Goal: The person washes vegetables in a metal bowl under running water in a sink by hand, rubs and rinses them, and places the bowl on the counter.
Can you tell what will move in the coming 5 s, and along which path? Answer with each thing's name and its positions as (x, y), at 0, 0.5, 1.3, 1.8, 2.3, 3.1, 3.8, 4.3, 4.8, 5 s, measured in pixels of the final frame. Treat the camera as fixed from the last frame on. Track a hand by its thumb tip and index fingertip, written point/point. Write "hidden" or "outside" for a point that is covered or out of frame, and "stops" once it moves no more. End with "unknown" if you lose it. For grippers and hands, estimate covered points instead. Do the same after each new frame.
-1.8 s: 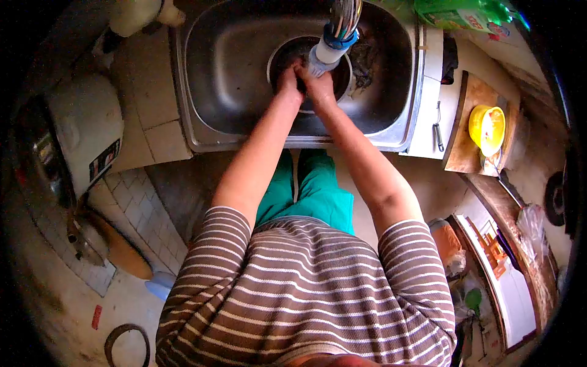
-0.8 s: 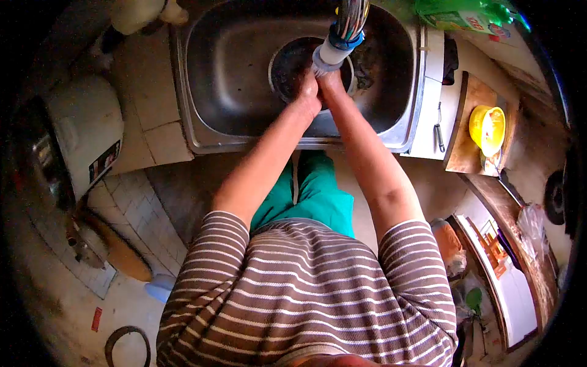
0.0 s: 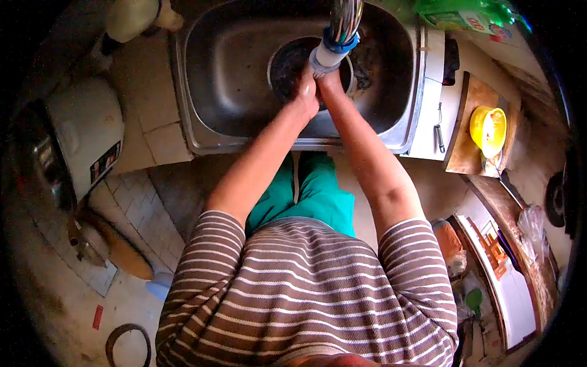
round metal bowl: (310, 74) (310, 74) (310, 74) (310, 74) (310, 74) (310, 76) (301, 59) stops
clump of chopped dark green vegetables: (316, 81) (316, 87) (306, 77) (305, 78) (314, 83) (313, 85) (301, 63) (294, 63) (290, 64) (297, 64)
left hand: (309, 59)/(320, 60) (314, 72)/(313, 64) (298, 53)/(310, 52) (304, 59)/(319, 59) (299, 56)/(304, 55) (288, 81)/(287, 71) (282, 54)/(281, 47) (281, 49)/(293, 46) (286, 54)/(302, 49) (289, 54)/(307, 53)
right hand: (310, 54)/(308, 49) (333, 55)/(319, 52) (308, 77)/(306, 67) (302, 65)/(305, 55) (326, 58)/(319, 54) outside (311, 47)/(314, 37) (288, 58)/(289, 53) (283, 64)/(286, 49) (291, 52)/(295, 42)

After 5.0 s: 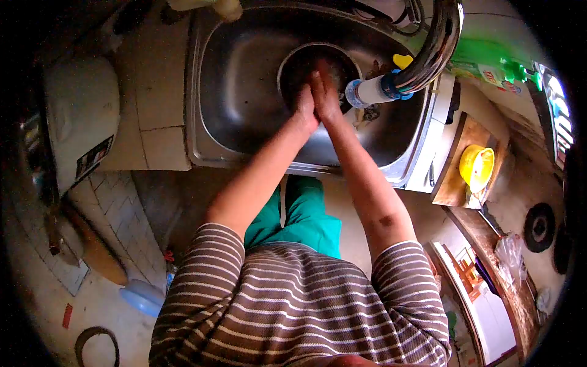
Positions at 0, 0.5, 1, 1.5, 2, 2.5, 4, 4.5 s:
left hand: (308, 75)/(324, 77) (296, 66)/(317, 70) (298, 77)/(293, 71) (311, 77)/(308, 72) (308, 83)/(305, 71) (300, 80)/(297, 71) (302, 85)/(299, 75) (308, 80)/(312, 70)
right hand: (314, 74)/(317, 64) (309, 85)/(312, 71) (336, 68)/(339, 61) (331, 69)/(330, 61) (315, 105)/(307, 90) (319, 103)/(311, 91) (323, 95)/(319, 83) (323, 80)/(320, 68)

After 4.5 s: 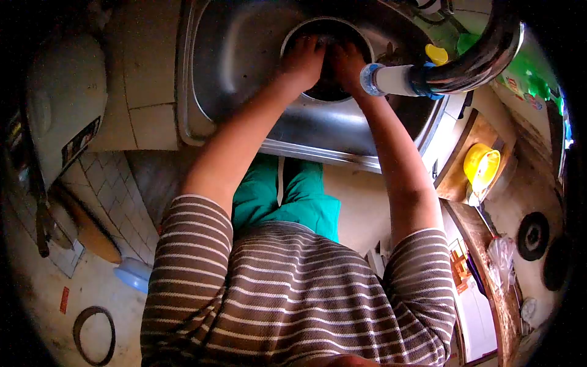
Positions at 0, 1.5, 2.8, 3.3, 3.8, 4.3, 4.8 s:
clump of chopped dark green vegetables: (327, 57) (322, 61) (312, 61) (311, 62) (324, 65) (324, 62) (320, 67)
left hand: (315, 56)/(319, 45) (300, 41)/(315, 40) (298, 44)/(309, 44) (302, 41)/(324, 47) (307, 43)/(322, 43) (312, 79)/(314, 77) (302, 83)/(305, 82)
right hand: (331, 57)/(329, 44) (331, 49)/(334, 36) (314, 56)/(314, 50) (313, 62)/(316, 44) (332, 47)/(328, 39) (331, 75)/(326, 58) (326, 85)/(319, 76)

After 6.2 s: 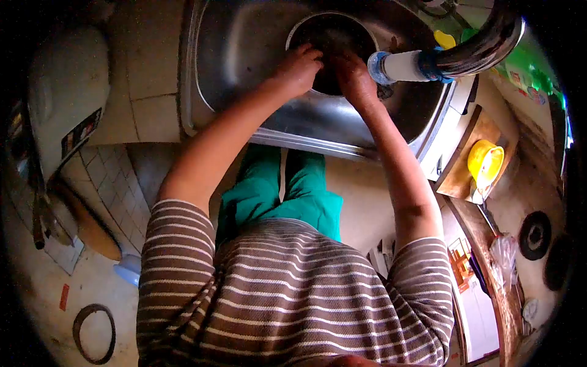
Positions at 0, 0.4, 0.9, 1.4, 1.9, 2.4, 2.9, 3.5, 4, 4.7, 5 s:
clump of chopped dark green vegetables: (328, 60) (329, 54) (332, 51) (320, 55) (325, 47) (318, 51) (320, 50) (328, 52) (322, 49) (334, 55) (328, 53)
left hand: (311, 70)/(319, 67) (316, 40)/(312, 31) (322, 41)/(341, 44) (310, 35)/(331, 44) (329, 53)/(318, 34) (311, 53)/(310, 39) (312, 52)/(309, 36) (315, 54)/(310, 36) (308, 28)/(317, 27) (324, 48)/(340, 51) (319, 40)/(339, 46)
right hand: (338, 70)/(336, 55) (341, 39)/(345, 32) (333, 38)/(334, 30) (327, 54)/(328, 40) (339, 48)/(335, 40) (329, 69)/(325, 56) (333, 77)/(325, 61) (341, 65)/(343, 48) (327, 35)/(326, 34) (338, 39)/(333, 35) (332, 44)/(329, 37)

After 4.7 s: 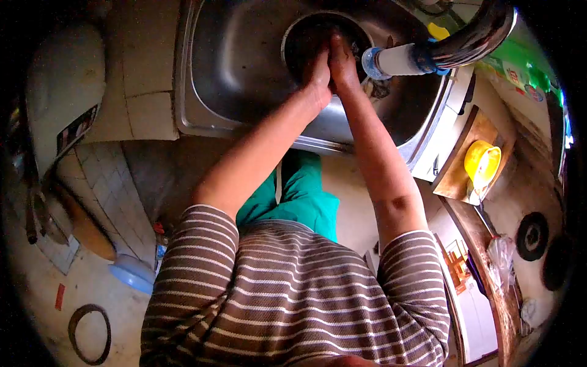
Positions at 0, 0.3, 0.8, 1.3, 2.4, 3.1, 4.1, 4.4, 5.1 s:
left hand: (320, 46)/(336, 49) (314, 38)/(334, 45) (324, 42)/(333, 44) (318, 46)/(317, 43) (312, 68)/(320, 60) (312, 70)/(314, 68) (327, 41)/(330, 32) (319, 58)/(322, 51) (319, 44)/(320, 35)
right hand: (334, 37)/(329, 34) (328, 42)/(325, 36) (337, 36)/(330, 30) (335, 55)/(341, 44) (333, 57)/(329, 47) (339, 61)/(330, 49) (338, 41)/(333, 28) (332, 72)/(331, 51) (344, 54)/(346, 46)

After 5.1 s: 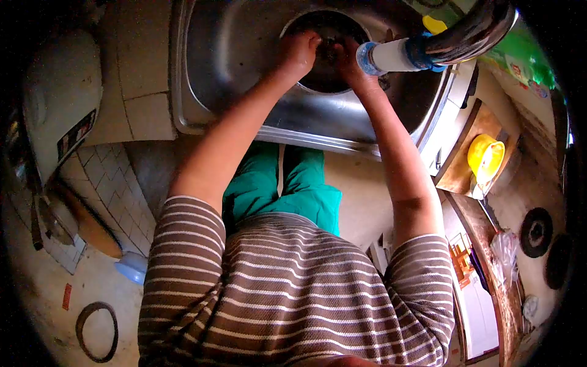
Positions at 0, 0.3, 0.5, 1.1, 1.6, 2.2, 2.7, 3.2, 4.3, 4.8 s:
clump of chopped dark green vegetables: (327, 50) (318, 52) (317, 52) (326, 52) (321, 53) (317, 57) (326, 45) (324, 57) (308, 63) (293, 54)
left hand: (315, 39)/(316, 29) (308, 33)/(310, 30) (304, 29)/(319, 32) (312, 38)/(335, 43) (295, 36)/(306, 35) (295, 42)/(297, 38) (317, 33)/(324, 17) (314, 62)/(316, 52) (304, 41)/(316, 43) (286, 34)/(296, 38)
right hand: (342, 48)/(344, 40) (326, 40)/(333, 30) (318, 45)/(315, 35) (328, 37)/(330, 28) (329, 39)/(336, 24) (322, 83)/(313, 76) (331, 33)/(324, 18) (321, 63)/(321, 54) (324, 70)/(316, 54) (355, 52)/(354, 38)

